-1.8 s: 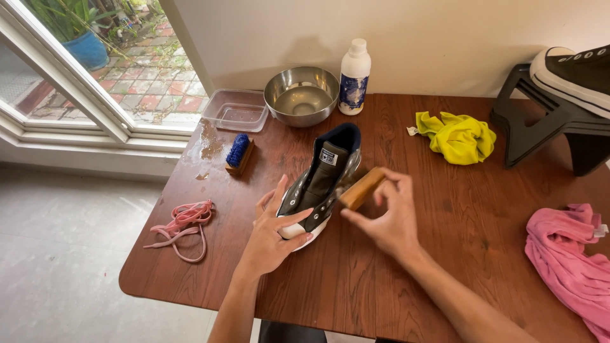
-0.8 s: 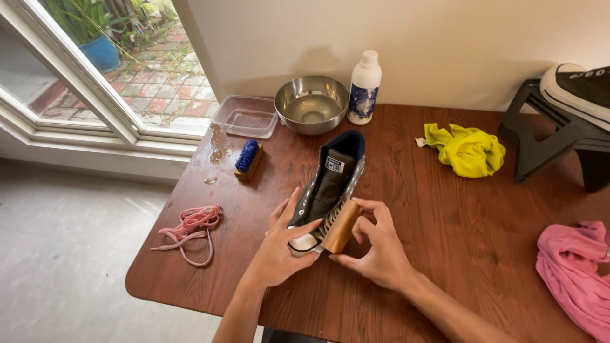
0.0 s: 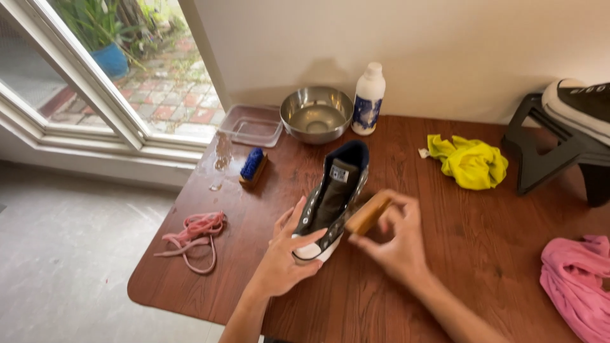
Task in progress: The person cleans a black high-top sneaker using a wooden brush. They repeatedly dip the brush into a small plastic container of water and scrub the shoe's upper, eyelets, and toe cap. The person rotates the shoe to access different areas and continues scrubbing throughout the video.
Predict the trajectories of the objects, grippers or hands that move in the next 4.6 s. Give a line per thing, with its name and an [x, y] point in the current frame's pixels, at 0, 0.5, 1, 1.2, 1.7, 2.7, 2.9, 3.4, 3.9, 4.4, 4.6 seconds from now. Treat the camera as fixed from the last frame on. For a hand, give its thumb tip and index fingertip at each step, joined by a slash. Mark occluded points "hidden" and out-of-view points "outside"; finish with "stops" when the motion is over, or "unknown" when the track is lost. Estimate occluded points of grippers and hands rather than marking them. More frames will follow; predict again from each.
wooden brush with brown bristles: [367, 213] [356, 219] [344, 232] [357, 221] [362, 216] [365, 210] [347, 227] [345, 226] [355, 221] stops
right hand: [353, 241]/[384, 236] [347, 248]/[376, 240] [343, 263]/[370, 249] [349, 252]/[379, 240] [358, 242]/[389, 228] [349, 242]/[383, 236] [345, 260]/[372, 242] [345, 259]/[367, 245] [352, 255]/[379, 237] [349, 259]/[371, 241] [351, 256]/[372, 243]

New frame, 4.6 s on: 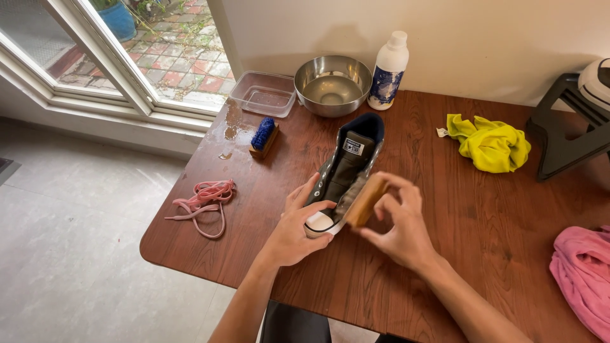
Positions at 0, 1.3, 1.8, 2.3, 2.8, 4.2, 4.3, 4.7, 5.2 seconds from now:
wooden brush with brown bristles: [363, 199] [354, 211] [354, 215] [356, 210] [358, 207] [355, 211] [371, 197] [374, 194] [396, 180]
right hand: [360, 231]/[383, 219] [350, 243]/[380, 226] [354, 248]/[378, 227] [357, 242]/[378, 231] [356, 235]/[378, 230] [356, 240]/[377, 229] [368, 227]/[388, 222] [368, 225]/[390, 219] [378, 209]/[415, 200]

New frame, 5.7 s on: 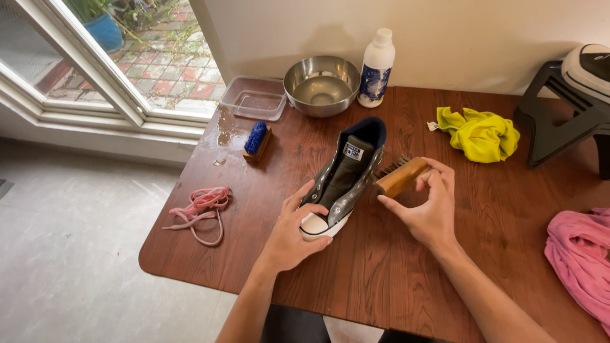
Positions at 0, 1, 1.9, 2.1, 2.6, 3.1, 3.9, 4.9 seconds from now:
black high-top sneaker: [342, 179] [342, 182] [340, 186] [338, 189] [328, 186] [317, 180] [323, 187] [322, 186]
wooden brush with brown bristles: [400, 176] [364, 201] [404, 173] [428, 160] [291, 70] [234, 85] [242, 84] [242, 80]
left hand: [332, 241]/[326, 217] [330, 244]/[326, 218] [318, 245]/[316, 217] [314, 246]/[296, 194] [301, 240]/[281, 205] [293, 233]/[275, 201] [301, 241]/[280, 204] [298, 241]/[281, 204]
right hand: [382, 202]/[422, 194] [360, 235]/[389, 215] [390, 203]/[426, 194] [411, 185]/[448, 179] [281, 84]/[307, 66] [231, 95]/[246, 74] [234, 94]/[253, 74] [230, 84]/[255, 63]

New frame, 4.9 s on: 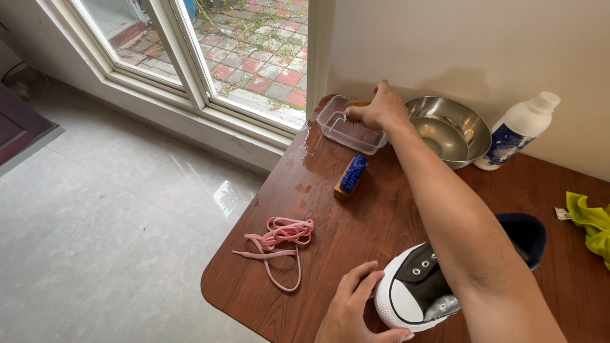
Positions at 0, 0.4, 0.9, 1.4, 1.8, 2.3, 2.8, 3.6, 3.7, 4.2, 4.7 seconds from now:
black high-top sneaker: [450, 274] [456, 275] [469, 277] [486, 290] [468, 277] stops
wooden brush with brown bristles: [356, 109] [404, 85] [514, 126] [605, 314] [530, 315] [517, 309] [536, 305] [599, 299] [586, 295] [570, 290] [504, 305]
left hand: [408, 336]/[383, 273] [408, 336]/[385, 277] [415, 339]/[397, 280] outside/[424, 269] outside/[404, 262] outside/[414, 273] stops
right hand: [345, 111]/[374, 93] [388, 92]/[431, 38] [523, 124]/[531, 119] [580, 338]/outside outside/[567, 320] [498, 339]/[547, 321] [508, 334]/[563, 323] [551, 321]/outside [541, 316]/outside [528, 312]/[584, 314] [487, 338]/[528, 334]

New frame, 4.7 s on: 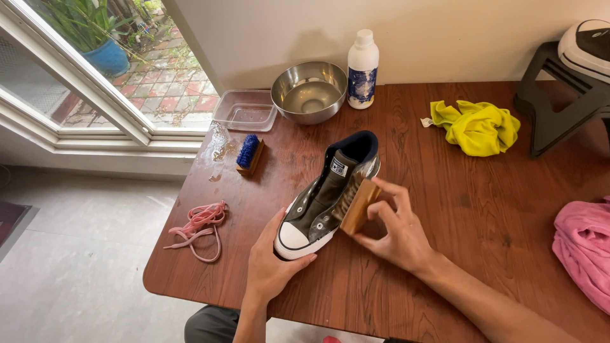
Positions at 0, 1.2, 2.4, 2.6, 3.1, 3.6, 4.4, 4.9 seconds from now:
wooden brush with brown bristles: [357, 205] [390, 178] [387, 183] [371, 193] [398, 173] [382, 185] [352, 211] [346, 216]
right hand: [355, 235]/[373, 219] [372, 208]/[405, 193] [371, 212]/[401, 198] [358, 221]/[386, 207] [380, 199]/[414, 194] [373, 212]/[402, 201] [346, 238]/[371, 225] [337, 247]/[363, 233]

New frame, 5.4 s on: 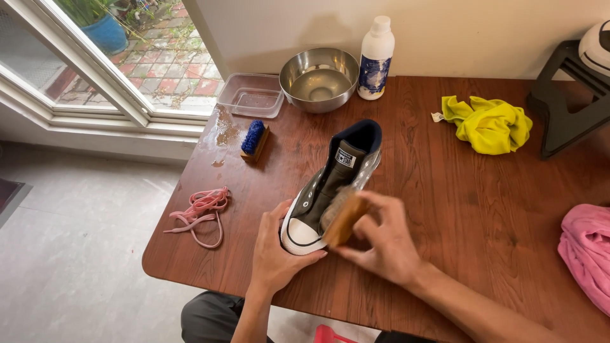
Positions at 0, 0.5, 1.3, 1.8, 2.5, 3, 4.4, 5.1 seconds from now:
wooden brush with brown bristles: [343, 217] [390, 175] [375, 189] [418, 164] [375, 194] [377, 194] [370, 199] [411, 167]
left hand: [323, 252]/[290, 202] [322, 252]/[290, 202] [320, 253]/[288, 203] [300, 249]/[279, 200] stops
right hand: [339, 248]/[360, 235] [372, 201]/[406, 198] [362, 219]/[396, 204] [403, 188]/[436, 179] [366, 225]/[397, 209] [367, 223]/[400, 220] [369, 230]/[401, 210] [395, 193]/[426, 191]

